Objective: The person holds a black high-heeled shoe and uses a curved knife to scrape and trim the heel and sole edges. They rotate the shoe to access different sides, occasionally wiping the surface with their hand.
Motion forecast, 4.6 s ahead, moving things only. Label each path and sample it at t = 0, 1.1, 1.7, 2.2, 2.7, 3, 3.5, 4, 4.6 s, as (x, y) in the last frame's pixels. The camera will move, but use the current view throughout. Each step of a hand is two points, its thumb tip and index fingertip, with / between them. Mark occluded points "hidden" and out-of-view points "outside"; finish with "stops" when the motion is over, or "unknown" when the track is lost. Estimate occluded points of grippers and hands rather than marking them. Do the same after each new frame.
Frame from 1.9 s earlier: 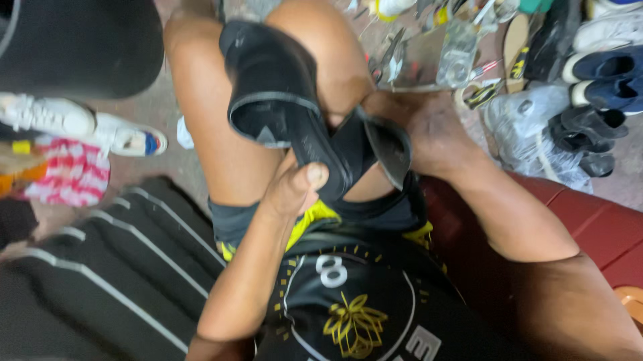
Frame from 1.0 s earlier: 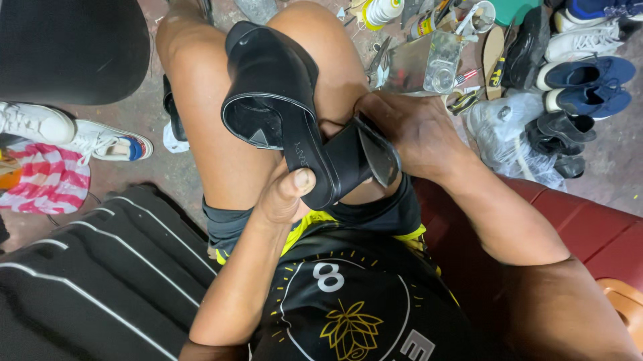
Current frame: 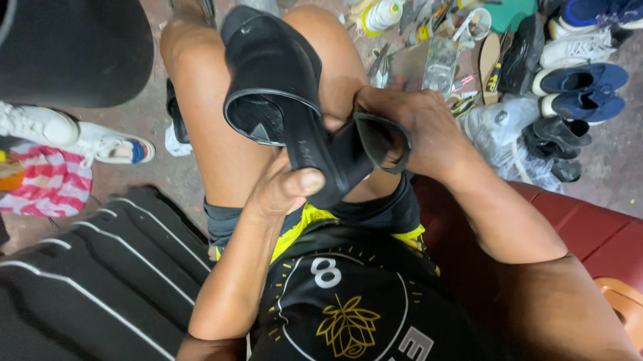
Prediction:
black high-heeled mule shoe: (299, 120) (311, 39) (316, 50) (318, 46) (333, 67) (299, 66) (263, 85) (246, 69) (247, 42)
curved cobbler's knife: (374, 138) (427, 88) (391, 112) (382, 113) (378, 93) (414, 73) (420, 75) (415, 77) (407, 77)
curled rubber offcut strip: (404, 140) (455, 96) (406, 103) (400, 110) (395, 105) (432, 117) (442, 116) (441, 116) (435, 113)
left hand: (307, 179)/(344, 131) (275, 110)/(379, 80) (331, 145)/(352, 91) (334, 146)/(351, 88) (327, 174)/(356, 95) (337, 179)/(346, 82) (326, 178)/(337, 70) (249, 95)/(294, 50) (193, 58)/(301, 33)
right hand: (369, 136)/(372, 115) (398, 86)/(390, 74) (371, 102)/(368, 58) (370, 105)/(362, 73) (370, 85)/(361, 58) (380, 76)/(362, 76) (385, 81)/(367, 76) (383, 85)/(363, 81) (377, 87)/(359, 83)

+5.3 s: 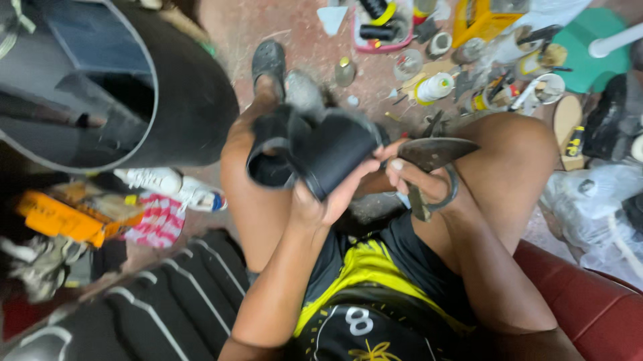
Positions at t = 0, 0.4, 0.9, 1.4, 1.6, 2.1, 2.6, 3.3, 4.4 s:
black high-heeled mule shoe: (306, 155) (299, 206) (296, 218) (306, 211) (295, 196) (289, 185) (272, 186) (236, 179) (310, 149)
curved cobbler's knife: (427, 157) (424, 155) (426, 153) (421, 149) (420, 150) (417, 148) (417, 148) hidden (437, 143)
curled rubber offcut strip: (450, 189) (451, 188) (450, 186) (443, 180) (441, 181) (441, 180) (440, 179) hidden hidden
left hand: (298, 184)/(343, 128) (372, 246)/(335, 150) (352, 232)/(346, 163) (393, 223)/(352, 146) (376, 241)/(358, 151) (315, 237)/(331, 138) (245, 235)/(313, 135) (250, 236)/(275, 128) (328, 158)/(357, 147)
right hand: (397, 166)/(383, 157) (396, 164)/(384, 156) (396, 162)/(385, 155) (393, 160)/(383, 156) (391, 162)/(379, 154) (389, 159)/(379, 159) (388, 157)/(377, 160) (384, 166)/(385, 145) (402, 157)/(386, 133)

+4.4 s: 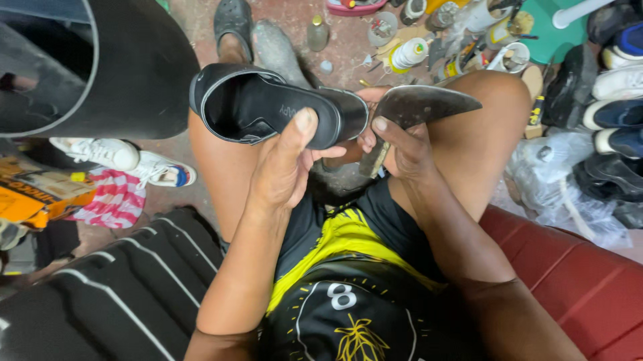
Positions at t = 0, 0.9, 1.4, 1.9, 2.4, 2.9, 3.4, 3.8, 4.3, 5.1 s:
black high-heeled mule shoe: (281, 108) (327, 109) (325, 121) (319, 138) (323, 156) (334, 144) (327, 130) (313, 143) (315, 151) (308, 165)
curved cobbler's knife: (412, 108) (420, 110) (415, 108) (388, 105) (368, 116) (378, 98) (383, 99) (368, 109) (367, 113) (398, 93)
left hand: (302, 116)/(331, 109) (270, 103)/(360, 113) (282, 116)/(365, 122) (278, 131)/(362, 148) (284, 143)/(363, 158) (326, 172)/(272, 130) (354, 151)/(280, 106) (333, 146)/(252, 99) (319, 146)/(266, 95) (254, 138)/(270, 96)
right hand: (377, 122)/(361, 98) (377, 127)/(373, 96) (366, 126)/(364, 95) (360, 145)/(334, 113) (356, 175)/(313, 123) (349, 133)/(334, 87) (375, 127)/(342, 99) (340, 137)/(322, 91) (337, 134)/(323, 93) (369, 96)/(349, 89)

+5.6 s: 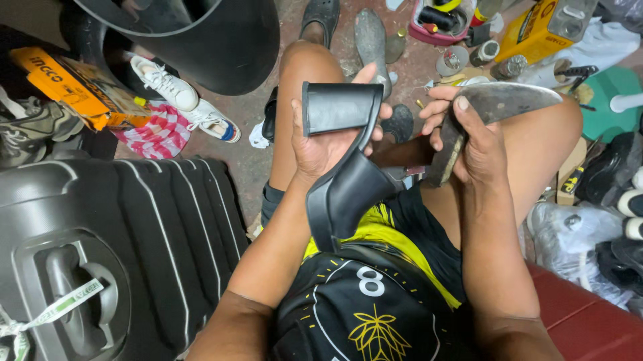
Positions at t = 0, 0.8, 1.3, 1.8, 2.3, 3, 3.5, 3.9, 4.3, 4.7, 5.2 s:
black high-heeled mule shoe: (344, 160) (336, 151) (336, 140) (336, 129) (358, 106) (383, 100) (412, 103) (422, 96) (420, 118) (399, 134) (394, 145)
curved cobbler's knife: (487, 105) (471, 106) (502, 108) (620, 162) (526, 201) (476, 207) (482, 193) (481, 194) hidden hidden hidden
left hand: (285, 103)/(369, 75) (306, 93)/(390, 72) (331, 80)/(387, 64) (285, 69)/(368, 59) (310, 48)/(380, 34) (336, 44)/(399, 43) (398, 46)/(404, 40) (415, 67)/(414, 41) (422, 122)/(414, 47) (403, 114)/(404, 59) (368, 79)/(406, 84)
right hand: (461, 101)/(437, 93) (441, 103)/(422, 100) (482, 111)/(457, 108) (611, 162)/(565, 167) (519, 188)/(501, 189) (472, 193)/(468, 195) (472, 177)/(467, 178) (474, 187)/(471, 187) (510, 169)/(508, 168) (417, 148)/(466, 71) (405, 144)/(433, 79)

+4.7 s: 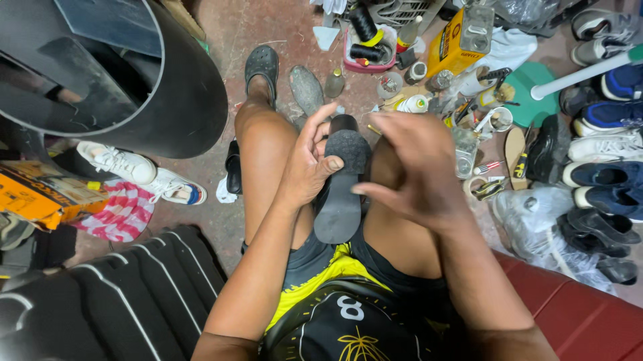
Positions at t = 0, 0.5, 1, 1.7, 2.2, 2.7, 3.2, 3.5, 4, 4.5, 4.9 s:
black high-heeled mule shoe: (342, 178) (339, 190) (348, 186) (347, 181) (305, 170) (371, 167) (353, 169) (332, 181) (318, 183) (348, 213) (355, 220)
curved cobbler's knife: hidden hidden hidden hidden (419, 172) (445, 195) (459, 177) (467, 167) (485, 145) (462, 143) (427, 135)
left hand: (336, 165)/(333, 105) (300, 135)/(340, 126) (351, 163)/(330, 145) (342, 181)/(340, 126) (288, 167)/(297, 122) (375, 139)/(367, 126) (328, 127)/(352, 116) (285, 138)/(338, 121) (290, 147)/(325, 132) (317, 149)/(353, 151) (351, 188)/(362, 165)
right hand: (360, 189)/(381, 119) (347, 190)/(355, 129) (365, 179)/(378, 109) (519, 136)/(495, 120) (444, 176)/(440, 180) (423, 159)/(419, 166) (429, 155)/(424, 163) (432, 156)/(427, 165) (488, 142)/(471, 152) (511, 113)/(500, 123) (439, 131)/(412, 137)

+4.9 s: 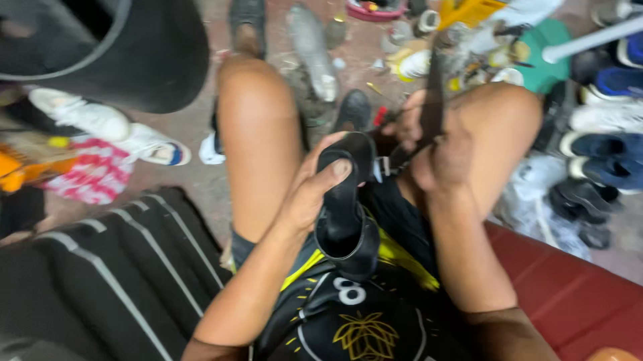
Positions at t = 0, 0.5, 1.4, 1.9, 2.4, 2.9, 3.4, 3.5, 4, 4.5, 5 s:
black high-heeled mule shoe: (347, 201) (342, 201) (337, 222) (337, 225) (337, 225) (333, 227) (316, 223) (316, 223) (323, 226) (328, 229) (330, 230)
curved cobbler's knife: (432, 105) (407, 123) (373, 132) (371, 134) (370, 136) (364, 145) (393, 143) (387, 140) (357, 137) (361, 140) (365, 152)
left hand: (344, 165)/(355, 138) (333, 193)/(351, 140) (315, 186)/(351, 154) (314, 189)/(352, 156) (319, 184)/(352, 159) (306, 185)/(349, 162) (264, 190)/(332, 156) (257, 194)/(336, 157) (289, 186)/(343, 156) (298, 190)/(347, 159) (300, 188)/(349, 163)
right hand: (444, 101)/(412, 106) (413, 107)/(388, 121) (376, 115)/(382, 120) (373, 118)/(378, 123) (374, 121)/(379, 129) (363, 135)/(373, 140) (403, 124)/(397, 144) (398, 125)/(394, 136) (359, 124)/(371, 126) (367, 128)/(377, 131) (368, 142)/(379, 145)

